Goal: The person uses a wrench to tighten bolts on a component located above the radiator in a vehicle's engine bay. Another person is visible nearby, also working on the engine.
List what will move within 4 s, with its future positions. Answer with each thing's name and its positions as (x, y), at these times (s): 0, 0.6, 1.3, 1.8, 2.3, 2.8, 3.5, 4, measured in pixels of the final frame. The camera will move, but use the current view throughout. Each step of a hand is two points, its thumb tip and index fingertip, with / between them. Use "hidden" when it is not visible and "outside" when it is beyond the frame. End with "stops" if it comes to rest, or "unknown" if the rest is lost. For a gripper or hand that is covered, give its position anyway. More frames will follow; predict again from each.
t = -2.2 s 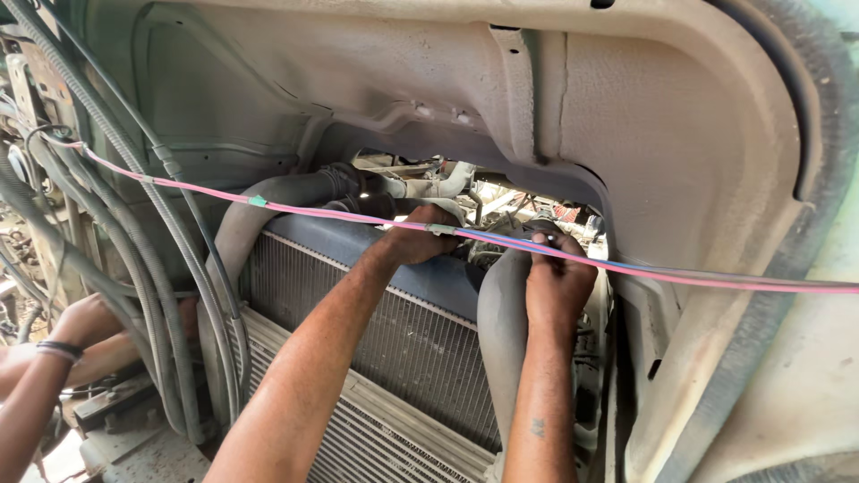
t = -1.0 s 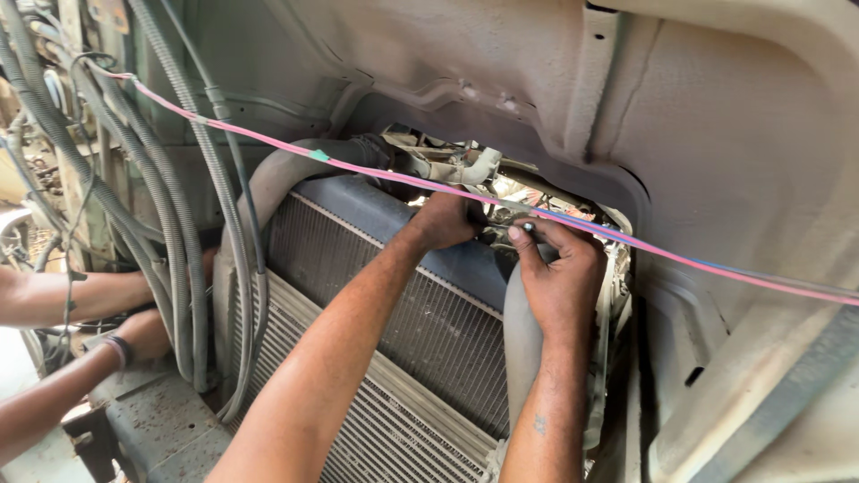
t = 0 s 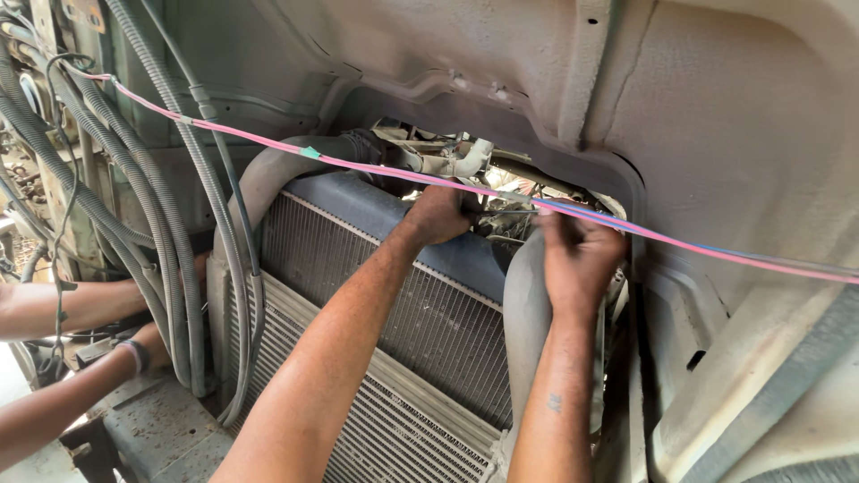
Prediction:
silver ring wrench: (510, 212) (492, 225) (469, 231) (530, 218) (527, 221) (538, 214) hidden hidden
right hand: (547, 210)/(550, 203) (485, 233)/(495, 219) (463, 236)/(466, 233) (574, 215)/(573, 206) (567, 221)/(565, 216) (560, 215)/(557, 211) (568, 216)/(568, 219) (567, 224)/(573, 222)

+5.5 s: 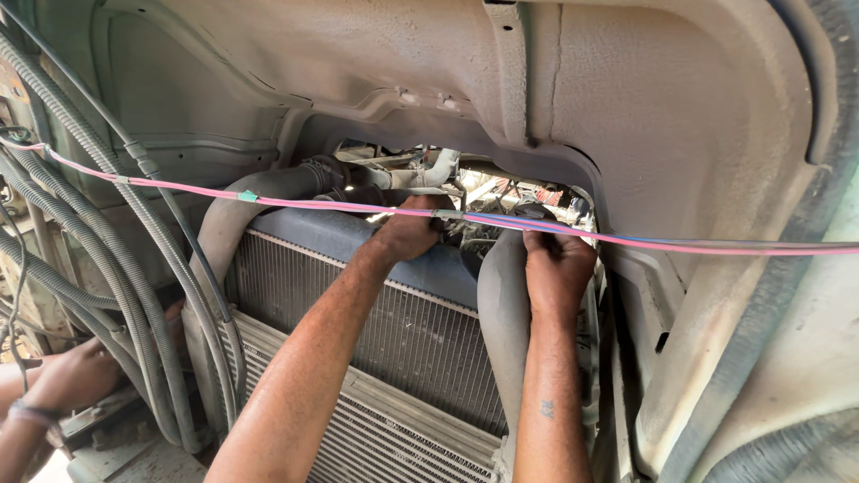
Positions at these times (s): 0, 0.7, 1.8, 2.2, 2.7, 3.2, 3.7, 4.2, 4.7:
silver ring wrench: (491, 228) (478, 224) (491, 220) (471, 225) (454, 231) (445, 233) (498, 226) (469, 223) (501, 227)
right hand: (528, 224)/(532, 215) (475, 227)/(484, 210) (529, 215)/(528, 211) (473, 228)/(483, 213) (450, 238)/(455, 225) (441, 245)/(445, 232) (542, 220)/(539, 218) (480, 222)/(485, 213) (544, 217)/(539, 219)

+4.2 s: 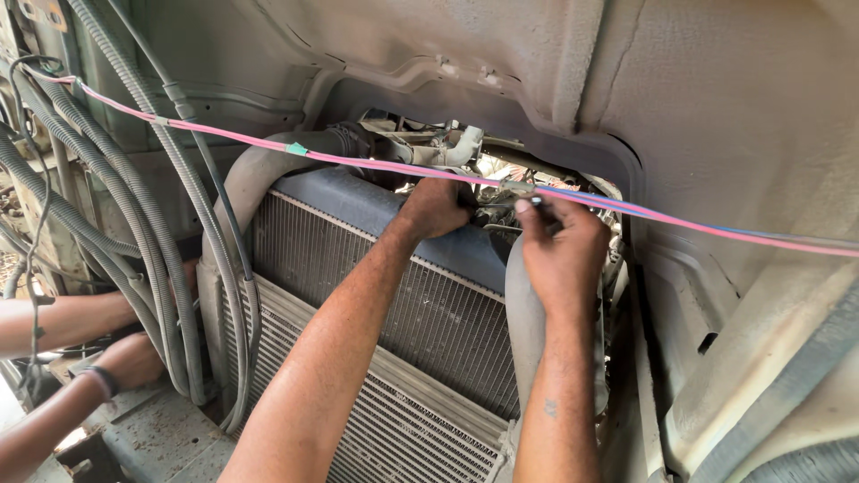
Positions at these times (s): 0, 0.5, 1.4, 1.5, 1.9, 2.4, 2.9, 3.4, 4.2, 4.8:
silver ring wrench: (507, 203) (530, 213) (514, 204) (513, 204) (521, 207) (531, 211) (528, 207) (532, 212) (530, 212) (514, 202)
right hand: (519, 203)/(525, 195) (577, 208)/(570, 209) (537, 200)/(542, 193) (523, 206)/(530, 193) (557, 204)/(557, 194) (574, 209)/(573, 200) (571, 207)/(568, 201) (573, 214)/(573, 205) (570, 212)/(569, 205) (543, 202)/(545, 198)

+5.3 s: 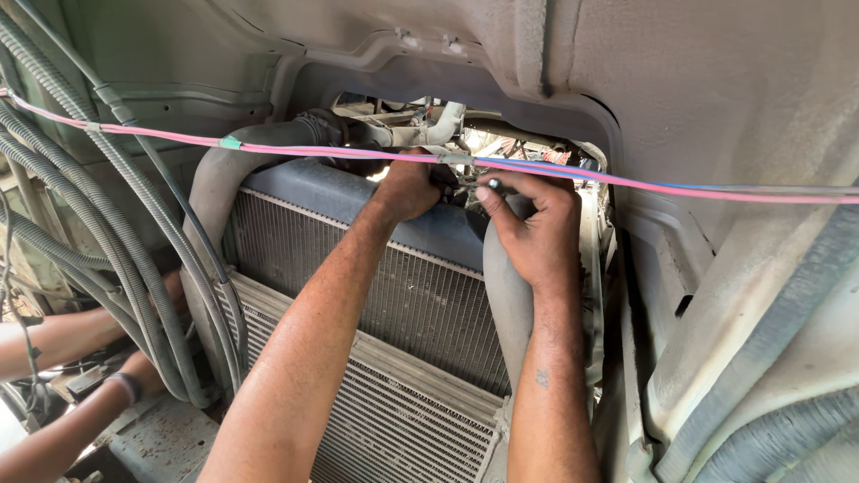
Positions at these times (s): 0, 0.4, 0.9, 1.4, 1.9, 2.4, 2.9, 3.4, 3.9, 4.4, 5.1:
silver ring wrench: (475, 184) (477, 178) (460, 178) (514, 180) (492, 177) (508, 183) (508, 179) (497, 173) (478, 173) (460, 166) (439, 142)
left hand: (433, 189)/(440, 174) (462, 184)/(450, 171) (457, 178)/(453, 166) (448, 187)/(450, 173) (448, 187)/(448, 162) (448, 190)/(447, 165) (446, 189)/(444, 166) (446, 188)/(448, 170) (448, 188)/(454, 167) (424, 177)/(427, 163) (417, 156)/(409, 178)
right hand: (480, 192)/(484, 176) (491, 179)/(495, 168) (480, 184)/(475, 176) (566, 175)/(559, 170) (527, 166)/(523, 158) (556, 172)/(550, 164) (557, 172)/(551, 162) (541, 167)/(534, 161) (508, 167)/(501, 159) (503, 114)/(506, 98) (481, 157)/(483, 175)

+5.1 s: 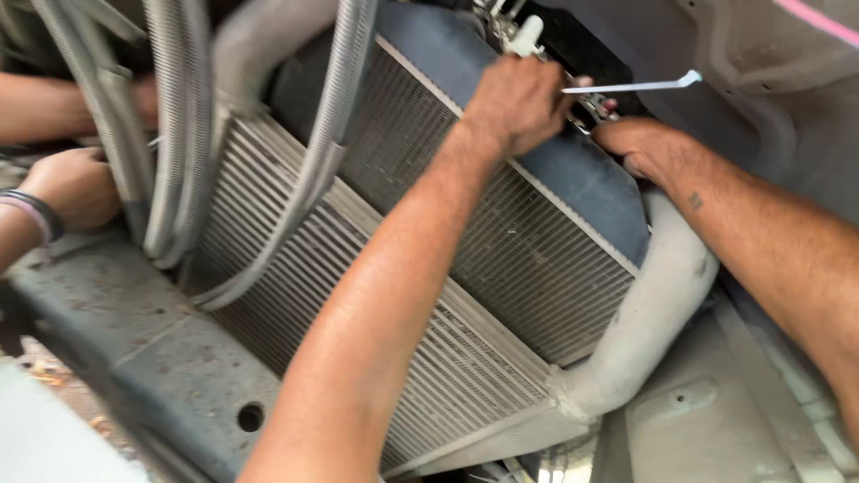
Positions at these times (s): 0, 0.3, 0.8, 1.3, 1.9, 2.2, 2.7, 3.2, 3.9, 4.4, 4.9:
silver ring wrench: (621, 87) (633, 97) (597, 100) (602, 113) (608, 124) (614, 120) (612, 122) (605, 113) (577, 102) (556, 156) (516, 196)
left hand: (582, 85)/(542, 101) (591, 94)/(556, 106) (560, 106)/(531, 112) (556, 122)/(539, 123) (560, 134)/(540, 136) (566, 129)/(547, 131) (563, 141)/(548, 138) (567, 124)/(550, 123) (559, 122)/(563, 96) (572, 118)/(583, 80) (444, 157)/(452, 126)
right hand: (599, 117)/(583, 135) (606, 111)/(591, 127) (604, 110)/(587, 121) (612, 107)/(597, 117) (612, 94)/(600, 105) (604, 111)/(594, 123) (626, 103)/(627, 116) (625, 89)/(617, 103) (598, 95)/(596, 98) (688, 83)/(668, 81) (524, 202)/(518, 193)

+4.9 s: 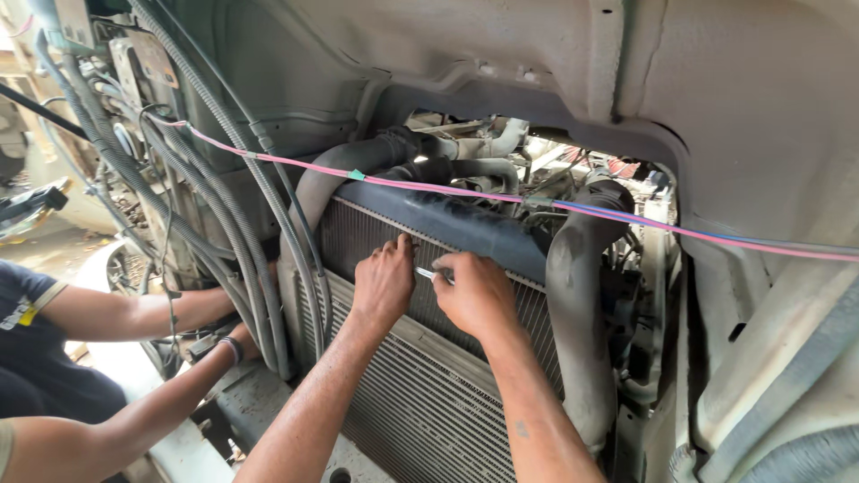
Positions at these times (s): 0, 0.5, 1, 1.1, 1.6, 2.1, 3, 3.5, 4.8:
silver ring wrench: (429, 274) (431, 226) (450, 157) (445, 165) hidden hidden hidden hidden hidden
left hand: (404, 265)/(402, 247) (385, 342)/(371, 322) (350, 482)/(339, 450) (344, 472)/(333, 442) (308, 420)/(302, 398) (250, 319)/(249, 303) (251, 335)/(250, 329) (249, 329)/(247, 325) (267, 339)/(260, 337)
right hand: (431, 276)/(436, 271) (437, 236)/(436, 240) (456, 169)/(456, 157) (457, 174)/(452, 164) (460, 184)/(454, 188) (456, 184)/(447, 182) (473, 165)/(471, 167) (467, 173)/(452, 172) (445, 172)/(452, 168)

